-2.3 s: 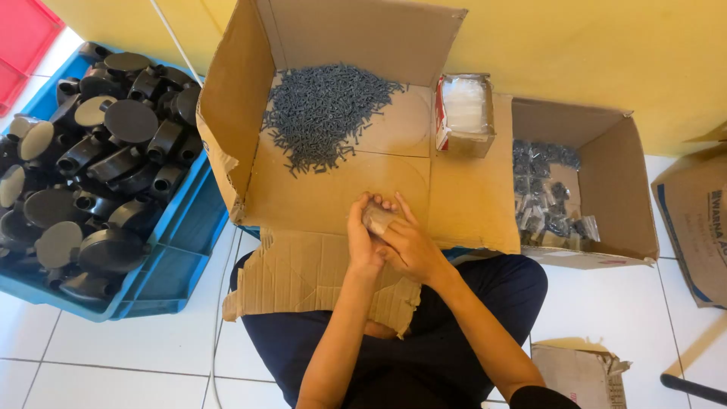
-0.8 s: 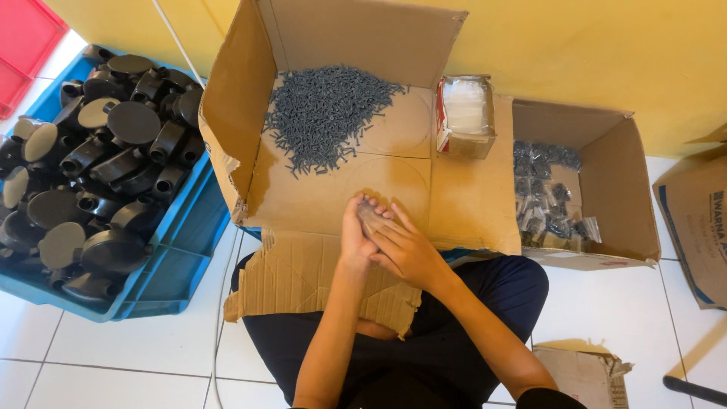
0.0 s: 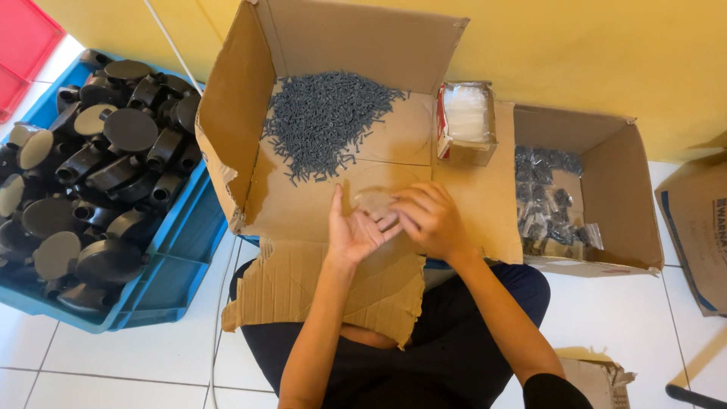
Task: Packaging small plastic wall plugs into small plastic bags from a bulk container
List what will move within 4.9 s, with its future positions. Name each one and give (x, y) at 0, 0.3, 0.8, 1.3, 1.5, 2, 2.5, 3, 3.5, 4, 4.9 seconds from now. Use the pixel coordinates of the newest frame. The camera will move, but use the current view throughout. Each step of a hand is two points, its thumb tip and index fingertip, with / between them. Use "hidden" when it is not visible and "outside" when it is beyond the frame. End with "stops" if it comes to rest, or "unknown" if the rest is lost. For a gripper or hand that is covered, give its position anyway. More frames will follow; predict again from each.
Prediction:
small clear plastic bag: (376, 204) (384, 178) (383, 152) stops
left hand: (334, 184)/(379, 191) (361, 190)/(352, 162) (370, 155)/(375, 138) (368, 159)/(378, 152) (371, 158)/(377, 156) (346, 155)/(351, 144) (333, 154)/(332, 152) (333, 151)/(332, 149) (368, 160)/(369, 163) (381, 167)/(382, 163) (380, 164)/(379, 161)
right hand: (395, 211)/(393, 209) (398, 173)/(398, 173) (395, 153)/(389, 141) (398, 151)/(392, 146) (398, 152)/(393, 147) (399, 155)/(392, 153) (400, 155)/(393, 155) (398, 158)/(392, 157) (395, 156)/(391, 157) (392, 160)/(387, 161) (388, 162)/(384, 158)

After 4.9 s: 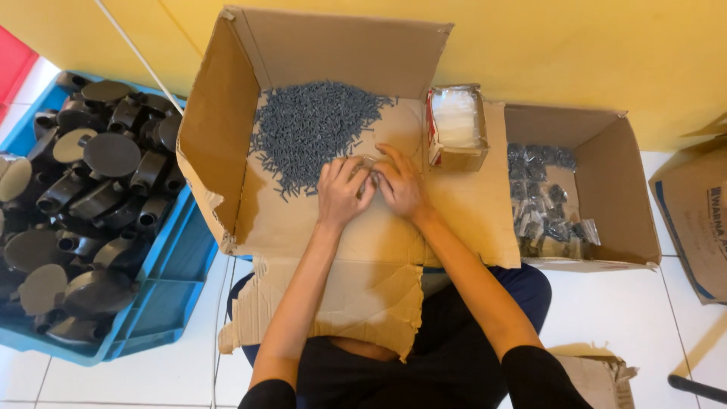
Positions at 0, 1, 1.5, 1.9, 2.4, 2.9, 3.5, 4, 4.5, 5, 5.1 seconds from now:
left hand: (370, 176)/(368, 173) (367, 179)/(374, 167) (358, 174)/(365, 163) (361, 176)/(367, 161) (362, 173)/(368, 165) (364, 174)/(369, 170) (310, 196)/(313, 190) (304, 196)/(303, 193) (361, 170)/(371, 170) (362, 179)/(370, 175) (364, 178)/(369, 179)

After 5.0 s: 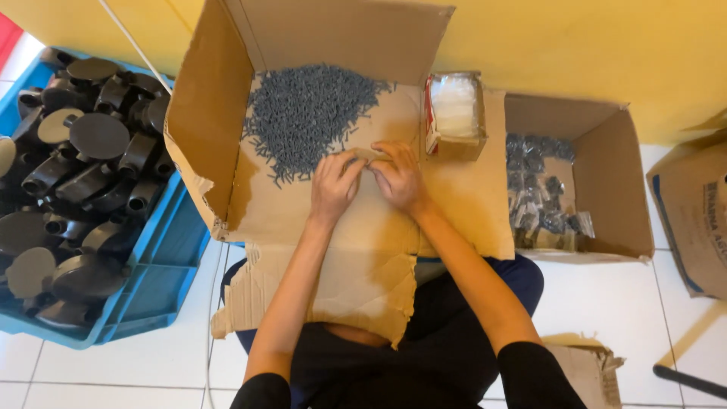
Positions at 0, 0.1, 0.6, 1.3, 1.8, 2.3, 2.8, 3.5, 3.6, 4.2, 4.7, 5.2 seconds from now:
small clear plastic bag: (366, 158) (364, 158) (366, 159) (367, 160) (368, 159) (382, 161) (380, 169) (387, 161) (385, 164) (381, 160) (372, 173) (368, 173)
left hand: (356, 166)/(364, 163) (358, 166)/(363, 166) (366, 178)/(365, 164) (372, 177)/(363, 175) (372, 174)/(364, 171) (390, 171)/(371, 170) (385, 158)/(366, 165) (380, 160)/(378, 160) (380, 162)/(383, 158) (370, 174)/(378, 163) (359, 182)/(374, 161) (295, 169)/(291, 159)
right hand: (372, 166)/(372, 167) (371, 169)/(371, 168) (370, 171)/(369, 170) (371, 171)/(369, 170) (373, 165)/(371, 160) (389, 159)/(383, 161) (396, 156)/(391, 155) (395, 155)/(390, 155) (396, 154)/(390, 153) (387, 165)/(383, 169) stops

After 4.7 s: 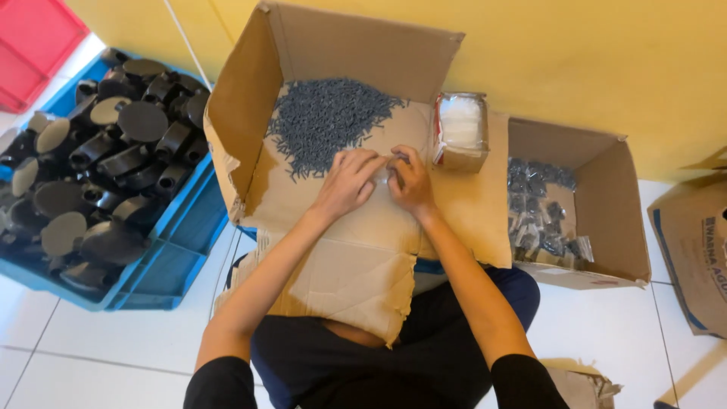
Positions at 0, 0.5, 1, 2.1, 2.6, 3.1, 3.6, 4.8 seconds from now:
left hand: (370, 180)/(385, 160) (312, 167)/(310, 158) (310, 162)/(308, 156) (356, 154)/(354, 150) (383, 157)/(392, 155) (384, 163)/(393, 156) (384, 165)/(387, 162) (377, 176)/(389, 163)

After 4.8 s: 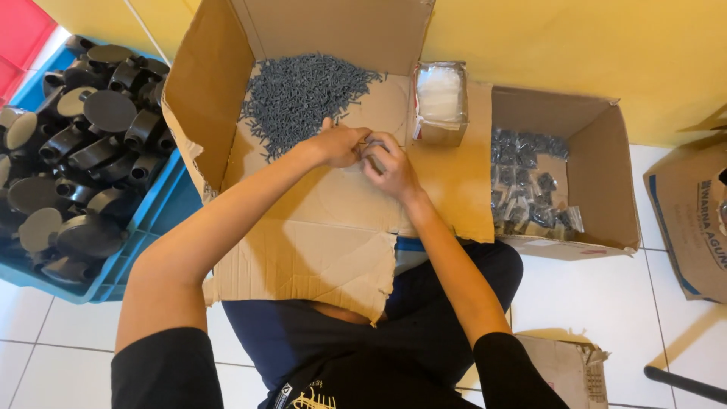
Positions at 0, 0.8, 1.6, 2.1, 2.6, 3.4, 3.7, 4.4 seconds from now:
small clear plastic bag: (365, 157) (362, 161) (342, 174) (336, 179) (343, 179) (337, 171) stops
left hand: (356, 155)/(368, 142) (349, 172)/(368, 137) (344, 193)/(336, 141) (342, 184)/(342, 151) (343, 183)/(342, 170) (337, 177)/(340, 165) stops
right hand: (363, 158)/(364, 156) (364, 162)/(365, 163) (359, 178)/(357, 178) (354, 194)/(338, 180) (391, 167)/(369, 156) (322, 142)/(326, 141) (320, 129)/(321, 126) (350, 158)/(348, 153)

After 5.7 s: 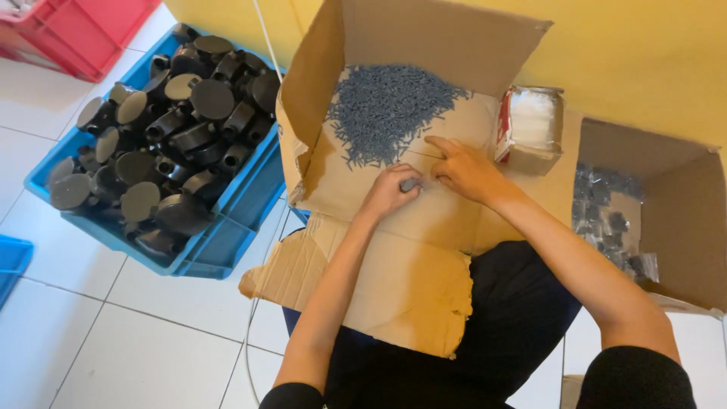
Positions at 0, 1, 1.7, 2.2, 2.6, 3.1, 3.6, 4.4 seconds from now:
small clear plastic bag: (413, 183) (413, 185) (419, 187) (422, 188) (423, 178) (424, 158) stops
small bunch of grey wall plugs: hidden hidden hidden hidden (420, 106) (460, 144) (455, 147) hidden
left hand: (421, 188)/(424, 181) (420, 192)/(421, 181) (422, 194)/(428, 181) (425, 194)/(432, 182) (424, 182)/(430, 172) (415, 169)/(421, 156) stops
right hand: (441, 178)/(437, 178) (432, 185)/(436, 186) (399, 122)/(395, 112) (400, 123)/(402, 125) (411, 109)/(409, 102) (448, 147)/(443, 141) (442, 149)/(440, 146) (431, 153)/(440, 167)

